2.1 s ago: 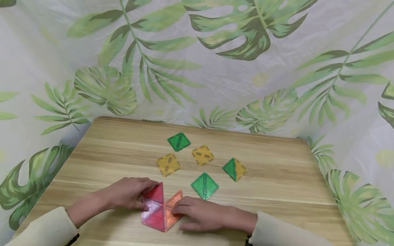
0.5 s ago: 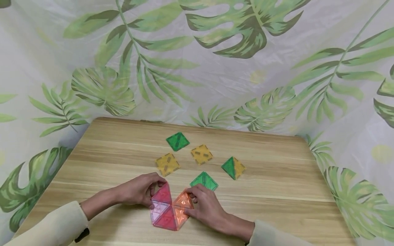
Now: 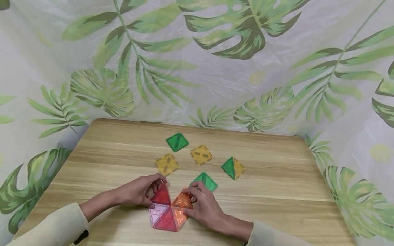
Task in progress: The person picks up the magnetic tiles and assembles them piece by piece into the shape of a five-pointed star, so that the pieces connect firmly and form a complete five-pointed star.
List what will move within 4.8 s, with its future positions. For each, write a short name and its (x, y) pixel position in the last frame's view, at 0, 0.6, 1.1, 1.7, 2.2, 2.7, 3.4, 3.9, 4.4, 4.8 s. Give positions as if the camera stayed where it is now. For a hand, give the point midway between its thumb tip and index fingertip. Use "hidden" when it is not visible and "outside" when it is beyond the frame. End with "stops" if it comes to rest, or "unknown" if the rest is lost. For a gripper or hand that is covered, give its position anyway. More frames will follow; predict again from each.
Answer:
left hand: (154, 194) (152, 200) (152, 195) (152, 194) (156, 196) (157, 194) (159, 194) (164, 187) (180, 178) (186, 179)
right hand: (175, 200) (175, 203) (175, 201) (176, 197) (174, 196) (173, 196) (172, 195) (180, 188) (198, 182) (203, 184)

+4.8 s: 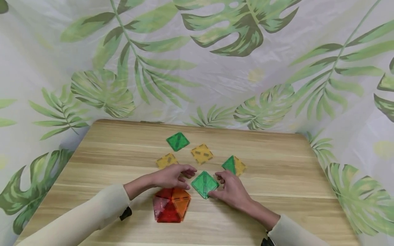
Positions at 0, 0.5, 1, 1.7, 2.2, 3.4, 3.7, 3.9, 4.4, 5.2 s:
red, pink and orange magnetic tile assembly: (171, 204) (171, 204) (171, 204) (171, 204) (171, 204) (171, 204) (173, 204) (175, 202) (183, 196) (184, 196)
green magnetic tile pair: (205, 184) (205, 184) (206, 184) (205, 183) (198, 180) (183, 186) (184, 187) (186, 185) (193, 180) (194, 179)
left hand: (187, 178) (188, 180) (190, 181) (191, 177) (185, 173) (175, 176) (176, 178) (178, 177) (184, 173) (155, 155)
right hand: (204, 183) (201, 185) (200, 184) (199, 181) (196, 178) (182, 186) (183, 185) (184, 183) (191, 177) (180, 157)

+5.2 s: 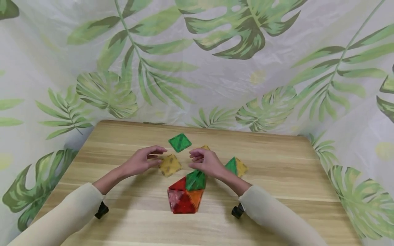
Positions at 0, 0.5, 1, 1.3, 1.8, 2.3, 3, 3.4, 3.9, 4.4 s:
yellow magnetic tile pair: (170, 165) (170, 165) (170, 166) (170, 166) (170, 165) (171, 164) (174, 165) (175, 167) (176, 173) (177, 178)
left hand: (157, 156) (155, 158) (155, 160) (156, 162) (157, 161) (158, 160) (160, 159) (161, 165) (161, 173) (162, 178)
right hand: (182, 158) (174, 157) (173, 160) (173, 161) (172, 160) (172, 161) (173, 160) (174, 161) (173, 165) (174, 171)

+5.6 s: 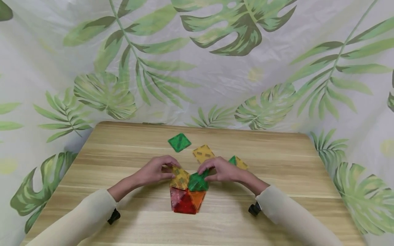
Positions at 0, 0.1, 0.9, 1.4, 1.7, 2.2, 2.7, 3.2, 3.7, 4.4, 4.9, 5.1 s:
green magnetic tile pair: (199, 182) (200, 183) (205, 194) (203, 196) (203, 199) stops
yellow magnetic tile pair: (180, 178) (182, 180) (199, 171) (204, 182) stops
green magnetic tile pair: (180, 142) (180, 142) (180, 142) (180, 142) (180, 142) (180, 142) (180, 142) (180, 144) (179, 145) (180, 143) (183, 158) (184, 162)
left hand: (171, 171) (173, 170) (193, 166) (192, 161) (174, 147) (163, 138) (164, 140) (167, 141) (167, 141) (168, 141) (169, 158) (170, 162)
right hand: (194, 178) (196, 179) (199, 194) (197, 187) (195, 161) (186, 141) (184, 141) (181, 141) (179, 143) (180, 142) (184, 155) (184, 159)

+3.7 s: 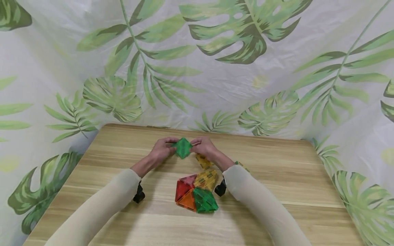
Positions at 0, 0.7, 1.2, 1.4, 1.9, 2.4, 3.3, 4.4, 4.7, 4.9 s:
green magnetic tile pair: (183, 148) (184, 146) (187, 161) (187, 165) (188, 172) (188, 173) (197, 173) stops
left hand: (171, 144) (171, 144) (173, 161) (174, 165) (174, 171) (175, 170) (185, 162) (194, 150) (191, 153) (189, 150)
right hand: (183, 146) (183, 145) (187, 158) (187, 162) (186, 169) (188, 170) (202, 169) (207, 153) (208, 149) (208, 149)

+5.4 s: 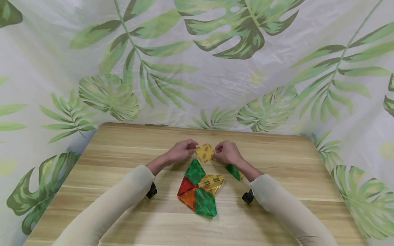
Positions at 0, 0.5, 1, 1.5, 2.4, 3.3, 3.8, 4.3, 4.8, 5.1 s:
yellow magnetic tile pair: (205, 152) (205, 152) (204, 151) (201, 147) (188, 168) (182, 177) (180, 180) (177, 185) (173, 183) (172, 184)
left hand: (189, 147) (190, 147) (190, 149) (188, 143) (176, 164) (171, 170) (169, 173) (172, 176) (170, 172) (170, 173)
right hand: (206, 153) (204, 151) (204, 151) (201, 145) (188, 170) (181, 174) (179, 178) (177, 185) (171, 184) (169, 186)

